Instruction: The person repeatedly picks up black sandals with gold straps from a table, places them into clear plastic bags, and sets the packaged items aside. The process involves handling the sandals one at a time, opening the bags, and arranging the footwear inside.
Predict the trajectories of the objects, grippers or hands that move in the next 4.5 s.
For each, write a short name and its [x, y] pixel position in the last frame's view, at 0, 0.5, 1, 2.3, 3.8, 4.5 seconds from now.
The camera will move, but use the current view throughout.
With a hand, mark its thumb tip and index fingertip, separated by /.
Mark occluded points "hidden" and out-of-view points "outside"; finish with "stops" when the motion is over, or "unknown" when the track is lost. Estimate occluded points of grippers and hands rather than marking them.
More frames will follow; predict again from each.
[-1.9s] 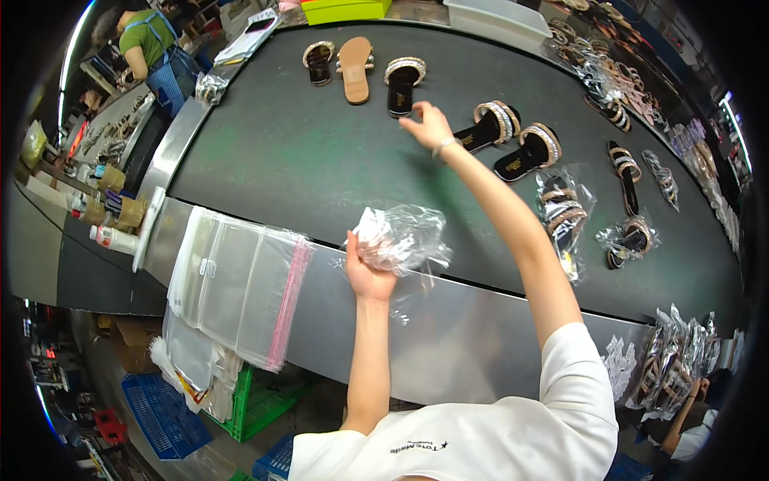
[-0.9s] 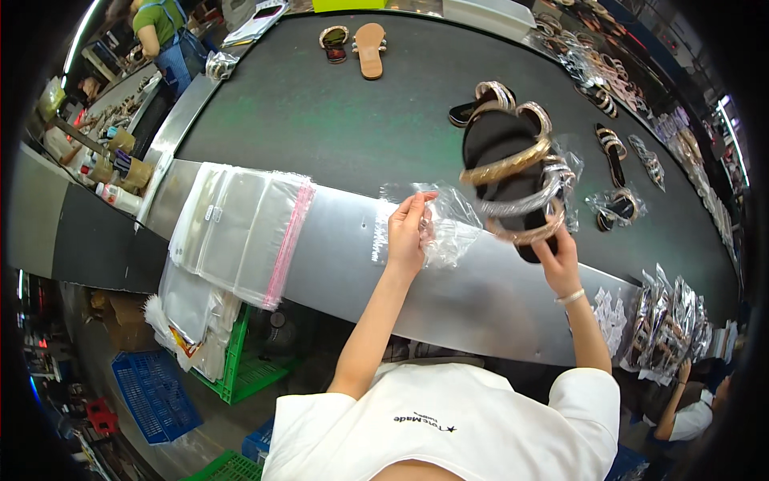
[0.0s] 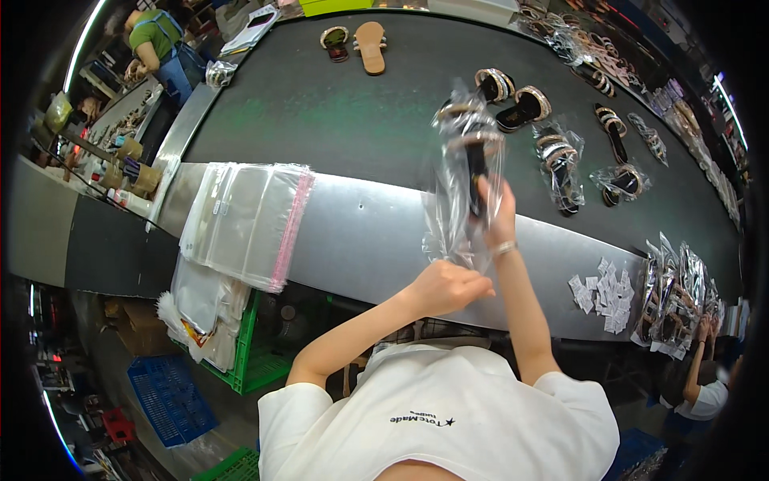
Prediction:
black sandal with gold straps: [473, 156] [461, 95] stops
black sandal with gold straps: [370, 47] [370, 47] [375, 37] [419, 151] stops
black sandal with gold straps: [335, 43] [335, 43] [335, 43] [492, 166] [409, 106] [409, 106]
small clear plastic bag: [466, 168] [459, 97] stops
small clear plastic bag: hidden [384, 130] [366, 142] [412, 227] [411, 105] [411, 105]
left hand: [483, 282]/[482, 277] [386, 141]/[375, 136] [338, 145]/[347, 137] [397, 205]/[403, 206] [381, 211]/[372, 195] [379, 220]/[370, 206]
right hand: [482, 178]/[484, 172] [402, 147]/[409, 141] [362, 65]/[378, 51] [522, 227]/[522, 220] [447, 43]/[453, 37] [438, 30]/[438, 17]

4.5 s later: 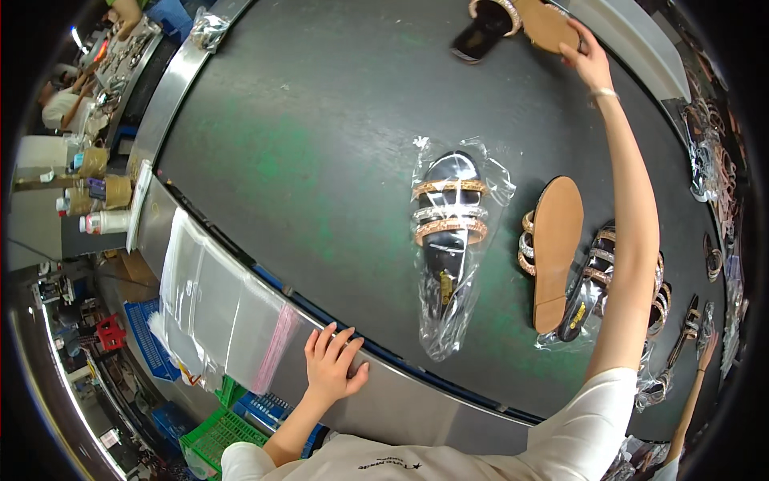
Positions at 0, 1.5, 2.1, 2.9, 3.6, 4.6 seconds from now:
black sandal with gold straps: [547, 24] [416, 439] stops
small clear plastic bag: hidden [195, 313] [199, 328] [197, 322] [183, 300] [214, 404]
left hand: [364, 364]/[359, 341] [199, 315]/[200, 311] [199, 321]/[198, 313] [185, 311]/[184, 307] [144, 289]/[149, 283] [214, 408]/[222, 418]
right hand: [566, 50]/[573, 27] [222, 390]/[223, 375] [196, 312]/[207, 315] [201, 321]/[212, 319] [208, 318]/[215, 315] [257, 427]/[262, 417]

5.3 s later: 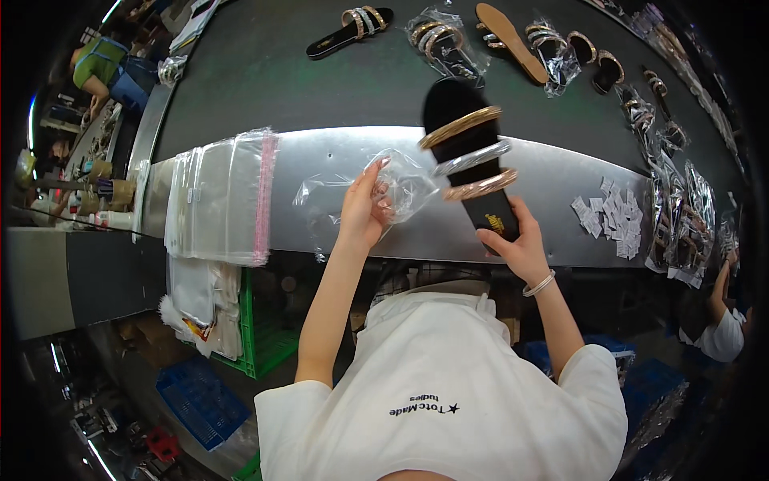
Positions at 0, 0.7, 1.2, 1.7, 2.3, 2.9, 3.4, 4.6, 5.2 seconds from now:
black sandal with gold straps: [511, 42] [511, 42] [511, 42] [511, 42] [522, 46] [328, 124] [304, 174] [447, 137] [461, 159]
black sandal with gold straps: [471, 160] [474, 154] [387, 197] [366, 194] [367, 203] [286, 162] [297, 208] [375, 164] [399, 164]
small clear plastic bag: [367, 198] [468, 146] [370, 184] [358, 190] [367, 204] [288, 164] [303, 211] [375, 163] [399, 164]
large clear bag with adhesive strip: [222, 198] [222, 198] [222, 198] [222, 198] [222, 198] [222, 198] [219, 205] [399, 154] [430, 165]
small white packet: hidden hidden [624, 199] [609, 154] [527, 70] [342, 169] [315, 188] [450, 170] [469, 173]
left hand: [373, 165]/[386, 163] [487, 270]/[496, 240] [381, 200]/[395, 184] [374, 205]/[369, 185] [385, 222]/[367, 203] [299, 181]/[293, 156] [217, 186]/[218, 187] [422, 247]/[418, 214] [390, 253]/[400, 255]
right hand: [480, 231]/[488, 204] [487, 195]/[487, 178] [609, 188]/[619, 183] [606, 154]/[609, 154] [523, 76]/[525, 70] [342, 166]/[344, 165] [314, 187]/[337, 181] [444, 175]/[447, 170] [414, 261]/[419, 248]

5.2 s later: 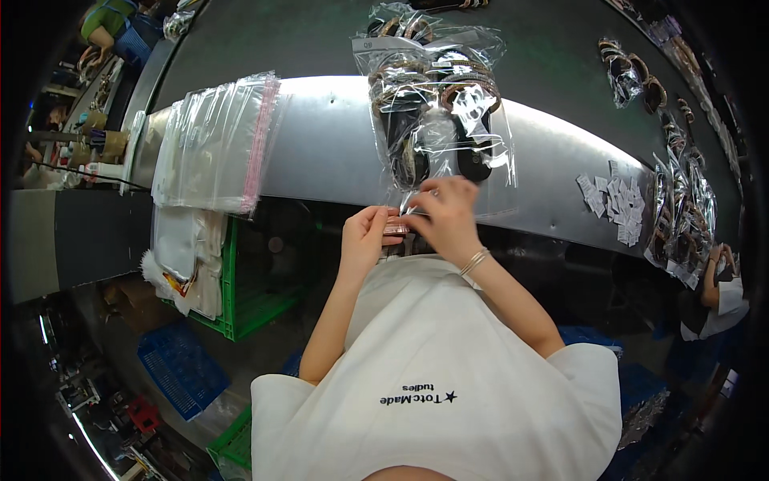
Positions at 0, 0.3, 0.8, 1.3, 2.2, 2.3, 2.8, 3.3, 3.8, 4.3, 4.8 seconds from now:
black sandal with gold straps: [469, 114] [471, 125] [473, 133] [584, 173] [701, 216] [701, 216] hidden hidden hidden hidden hidden
black sandal with gold straps: [396, 26] [396, 26] [396, 26] [396, 26] [457, 40] [465, 25] [362, 113] [380, 107] [262, 84] [302, 178] [310, 203]
black sandal with gold straps: [402, 114] [404, 126] [411, 121] [526, 162] [679, 206] [679, 206] hidden hidden hidden hidden hidden
black sandal with gold straps: [451, 4] [451, 4] [451, 4] [451, 4] [451, 4] [451, 4] [451, 4] [497, 12] [333, 57] [331, 128] [334, 143]
small clear plastic bag: [396, 22] [396, 22] [396, 22] [396, 22] [453, 39] [457, 22] [369, 117] [389, 108] [268, 84] [306, 179] [312, 205]
small clear plastic bag: [402, 114] [404, 126] [411, 121] [526, 162] [679, 206] [679, 206] hidden hidden hidden hidden hidden
large clear bag with adhesive strip: [435, 120] [436, 132] [438, 116] [534, 146] [683, 215] stops
small white packet: [476, 130] [477, 138] [479, 144] [574, 209] hidden hidden hidden hidden hidden hidden hidden
small white packet: hidden hidden hidden hidden hidden [615, 169] [498, 26] [476, 11] [315, 100] [336, 161] [353, 166]
left hand: [385, 207]/[396, 210] [379, 214]/[394, 221] [377, 226]/[384, 218] [490, 249]/[502, 223] [440, 37]/[419, 27] [430, 20]/[411, 12] [353, 113]/[345, 105] [375, 113]/[353, 97] [284, 108]/[280, 93] [224, 139]/[225, 137] [257, 118]/[257, 114]
right hand: [411, 216]/[417, 203] [448, 265]/[453, 257] [503, 229]/[497, 219] [579, 237]/[578, 235] [641, 175]/[651, 175] [614, 169]/[623, 169] [503, 22]/[505, 31] [471, 6]/[482, 16] [316, 100]/[322, 89] [331, 162]/[347, 139] [352, 156]/[347, 132]

